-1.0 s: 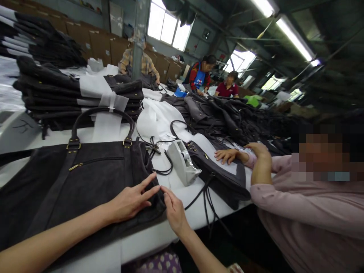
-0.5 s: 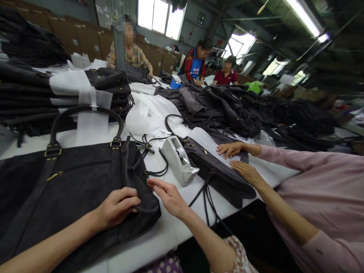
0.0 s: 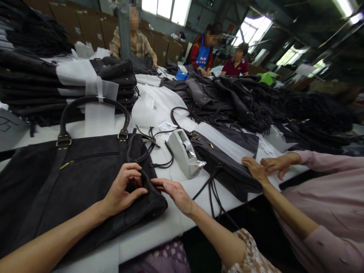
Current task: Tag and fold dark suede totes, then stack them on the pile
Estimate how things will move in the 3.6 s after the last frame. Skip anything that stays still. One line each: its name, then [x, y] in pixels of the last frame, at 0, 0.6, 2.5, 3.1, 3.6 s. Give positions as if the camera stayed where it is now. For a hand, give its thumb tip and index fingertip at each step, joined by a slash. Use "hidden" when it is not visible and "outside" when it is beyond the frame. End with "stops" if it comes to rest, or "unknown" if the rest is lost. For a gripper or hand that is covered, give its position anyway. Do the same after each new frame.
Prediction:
dark suede tote bag: [77, 186] [71, 185] outside [45, 190] [54, 180]
left hand: [144, 188]/[141, 177] [148, 207]/[157, 188] unknown
right hand: [159, 190]/[150, 186] [161, 200]/[159, 200] outside outside outside

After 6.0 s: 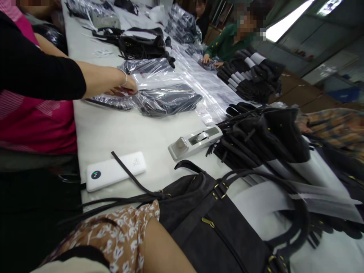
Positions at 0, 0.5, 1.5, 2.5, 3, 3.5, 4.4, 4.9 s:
dark suede tote bag: [208, 243] [208, 243] [208, 243] [208, 243] [208, 243] [208, 243] [204, 249] [201, 249]

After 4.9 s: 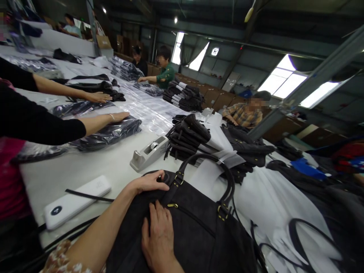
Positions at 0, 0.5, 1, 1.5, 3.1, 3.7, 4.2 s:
dark suede tote bag: [176, 231] [178, 234] [178, 229] [179, 234] [165, 241] stops
white foam wrapping strip: [207, 176] [207, 176] [207, 176] [207, 176] [208, 177] [179, 241] [177, 253]
left hand: [168, 186]/[164, 180] [159, 179]/[156, 169] [155, 185]/[160, 174] [160, 172]/[163, 168] outside outside outside
right hand: [149, 219]/[149, 204] [149, 219]/[150, 202] [150, 218]/[151, 202] [143, 219]/[151, 199] [209, 181]/[209, 180] outside/[171, 272] outside

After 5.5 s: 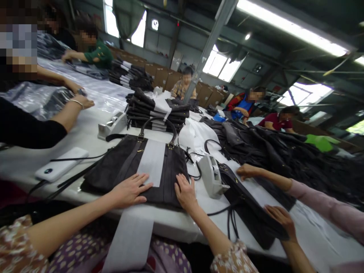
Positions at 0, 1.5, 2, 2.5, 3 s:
white foam wrapping strip: [152, 163] [152, 172] stops
left hand: [145, 199]/[153, 185] [144, 175]/[144, 169] [143, 170]/[141, 171] stops
right hand: [177, 185]/[175, 176] [157, 175]/[159, 183] [156, 172]/[159, 179] [156, 170]/[158, 176] [152, 166]/[155, 156]

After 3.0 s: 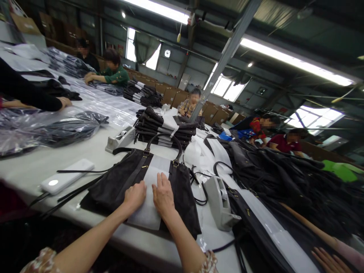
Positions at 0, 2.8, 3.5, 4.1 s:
white foam wrapping strip: [152, 190] [154, 187] [154, 181] hidden
piece of clear tape: hidden [234, 234] [162, 170] [156, 162]
left hand: [145, 186]/[143, 189] [158, 205]/[156, 187] [160, 201]/[158, 184] unknown
right hand: [155, 185]/[159, 174] [236, 234]/[234, 245] [162, 171]/[160, 172] [156, 162]/[159, 158]

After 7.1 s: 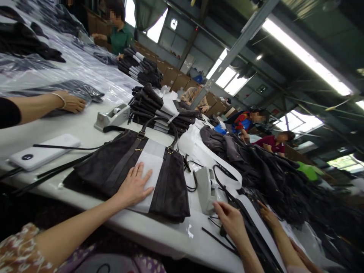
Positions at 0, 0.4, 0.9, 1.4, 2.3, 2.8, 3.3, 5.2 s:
piece of clear tape: [214, 201] [163, 158] [156, 156] [159, 149] hidden hidden hidden hidden
right hand: [211, 204]/[210, 206] [165, 160]/[164, 162] [157, 158]/[158, 154] [161, 146]/[164, 151] [242, 212]/[245, 214] unknown

